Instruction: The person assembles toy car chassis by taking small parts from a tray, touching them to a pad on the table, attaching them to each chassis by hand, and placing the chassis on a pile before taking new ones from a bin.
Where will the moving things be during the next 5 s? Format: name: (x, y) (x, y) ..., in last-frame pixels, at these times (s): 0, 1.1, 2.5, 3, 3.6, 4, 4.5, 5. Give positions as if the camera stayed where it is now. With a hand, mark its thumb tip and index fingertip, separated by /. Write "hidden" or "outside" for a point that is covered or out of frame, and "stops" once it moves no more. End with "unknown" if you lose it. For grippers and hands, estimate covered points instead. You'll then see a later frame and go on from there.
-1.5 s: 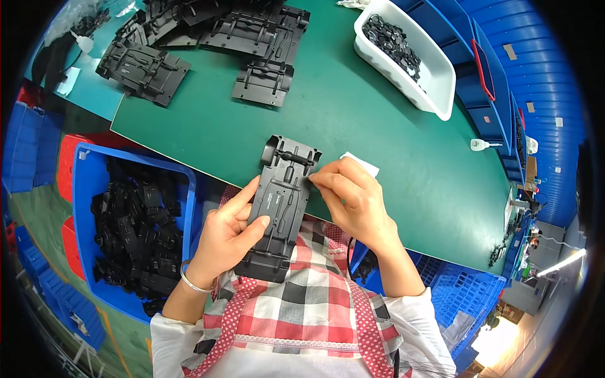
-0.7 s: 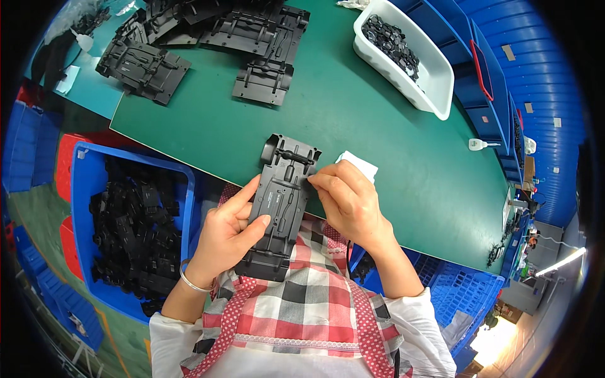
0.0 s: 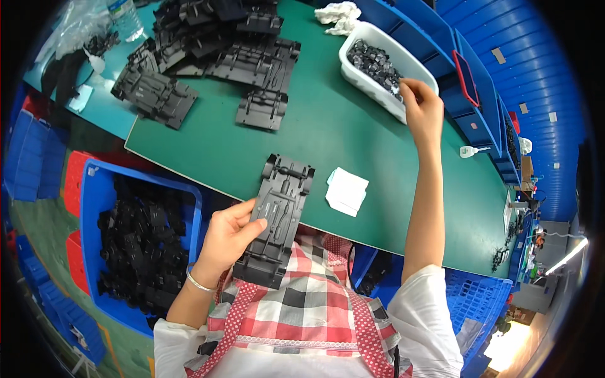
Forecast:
small black plastic part: (400, 82) (378, 132) (342, 192) (344, 190) (343, 190) (353, 187) (346, 185) (346, 185)
left hand: (265, 222)/(267, 194) (251, 221)/(270, 194) (262, 225)/(276, 202) (266, 226)/(279, 200) (262, 225)/(278, 201) (250, 211)/(284, 201) (250, 210)/(289, 209) (253, 208)/(290, 208)
right hand: (403, 87)/(402, 83) (383, 136)/(380, 119) (350, 195)/(349, 192) (352, 192)/(350, 190) (351, 192)/(350, 189) (358, 189)/(358, 184) stops

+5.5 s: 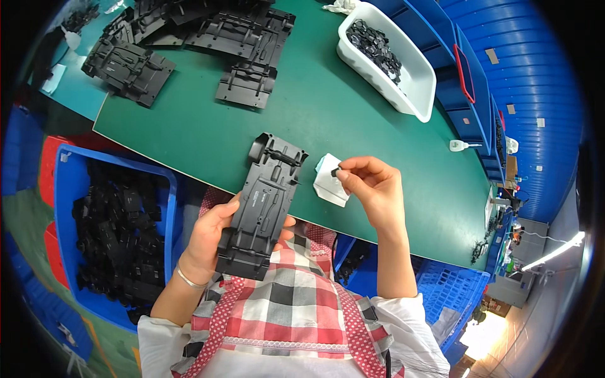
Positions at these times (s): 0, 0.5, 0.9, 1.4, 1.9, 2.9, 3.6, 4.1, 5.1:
black toy car chassis: (263, 205) (262, 207) (262, 207) (265, 210) (265, 209) (245, 184) hidden hidden hidden
small black plastic part: (336, 172) (328, 155) (344, 160) (275, 157) (268, 160) hidden hidden hidden hidden
left hand: (238, 199)/(277, 197) (239, 198)/(277, 196) (239, 198)/(277, 197) (246, 199)/(277, 190) (246, 199)/(277, 190) (214, 172)/(255, 161) unknown
right hand: (339, 174)/(338, 168) (337, 156)/(330, 146) (349, 161)/(344, 154) (287, 164)/(282, 154) (283, 168)/(277, 157) (324, 118)/(330, 99) (382, 72)/(385, 65) (399, 62)/(398, 61) (351, 156)/(350, 147)

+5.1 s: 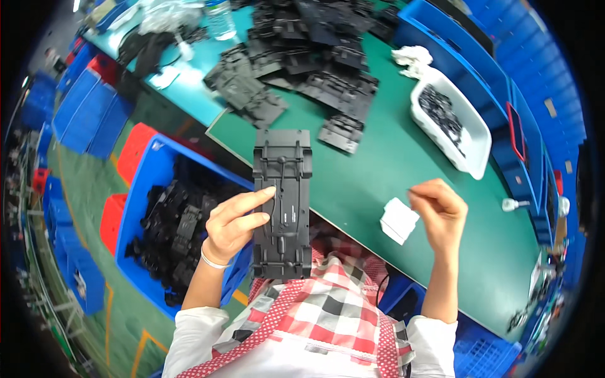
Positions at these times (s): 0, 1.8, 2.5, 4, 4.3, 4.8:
black toy car chassis: (283, 203) (323, 227) (325, 214) (336, 226) stops
small black plastic part: (409, 192) (396, 213) (396, 214) (373, 208) (367, 208) (363, 208)
left hand: (261, 218)/(265, 213) (309, 215)/(320, 193) (309, 211)/(329, 192) (321, 208)/(351, 218) stops
right hand: (413, 197)/(412, 190) (402, 217)/(399, 211) (403, 217)/(400, 211) (380, 214)/(377, 206) (374, 215)/(371, 208) (373, 216)/(368, 207)

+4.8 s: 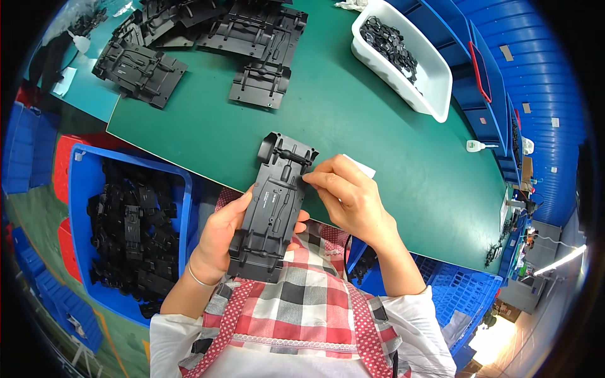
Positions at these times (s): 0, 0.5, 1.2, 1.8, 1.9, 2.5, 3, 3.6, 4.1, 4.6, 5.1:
small black plastic part: hidden hidden hidden hidden hidden hidden (409, 56) (398, 123) (371, 166) (348, 181) (349, 179)
left hand: (250, 187)/(293, 195) (250, 186)/(293, 191) (249, 186)/(289, 186) (251, 182)/(292, 181) (251, 180)/(296, 183) (248, 183)/(296, 189) unknown
right hand: (317, 184)/(309, 177) (318, 184)/(313, 176) (318, 180)/(313, 176) (321, 176)/(318, 162) (346, 152)/(345, 136) (389, 65)/(389, 66) (416, 57)/(410, 58) (400, 132)/(401, 118) (375, 172)/(373, 160) (354, 187)/(354, 181) (356, 182)/(354, 176)

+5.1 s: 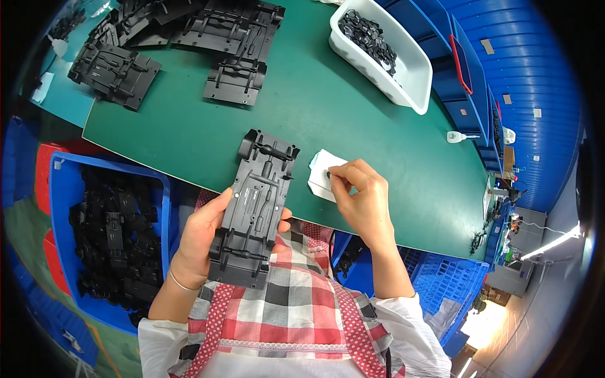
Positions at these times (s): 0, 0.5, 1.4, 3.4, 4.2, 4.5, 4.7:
black toy car chassis: (254, 208) (255, 208) (256, 208) (262, 213) (262, 219) stops
small black plastic part: (329, 174) (325, 174) (332, 175) (340, 169) (262, 165) stops
left hand: (229, 186)/(275, 192) (229, 186)/(275, 192) (230, 186)/(276, 192) (238, 190)/(281, 198) (243, 192)/(284, 203) stops
right hand: (336, 177)/(333, 171) (332, 179)/(330, 174) (340, 177)/(339, 172) (344, 171)/(343, 162) (278, 168)/(269, 160) stops

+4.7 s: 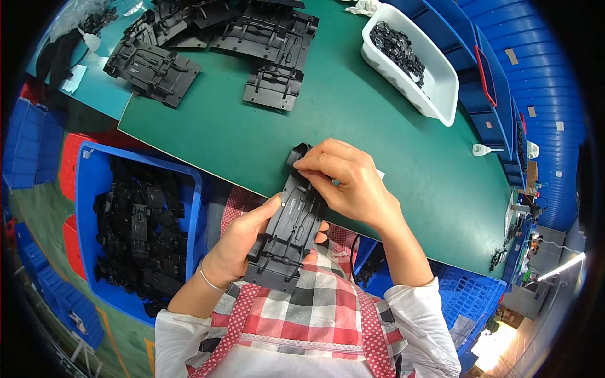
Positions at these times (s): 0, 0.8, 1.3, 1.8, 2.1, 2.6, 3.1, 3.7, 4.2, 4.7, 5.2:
black toy car chassis: (294, 219) (298, 221) outside hidden hidden hidden hidden hidden hidden hidden hidden
black toy car chassis: (140, 230) (140, 230) (140, 230) (140, 230) (140, 224) (137, 222) (104, 216) (257, 194) (286, 202) (292, 212) (295, 213)
small black plastic part: hidden hidden hidden hidden hidden hidden hidden (412, 129) (400, 164) (380, 174) (366, 183)
left hand: (277, 192)/(315, 205) (282, 188)/(319, 199) outside (68, 85)/(78, 74) (140, 223)/(129, 221) (139, 228)/(140, 234) (113, 209)/(116, 189) (247, 226)/(278, 192) (281, 229)/(307, 202) (285, 239)/(311, 215) (287, 241)/(314, 218)
right hand: (310, 173)/(303, 166) (311, 174)/(303, 164) (413, 122)/(414, 116) (428, 85)/(427, 82) (426, 84)/(425, 82) (433, 78)/(431, 74) (438, 74)/(436, 74) (418, 135)/(412, 123) (402, 169)/(400, 162) (380, 182)/(379, 175) (375, 188)/(368, 178)

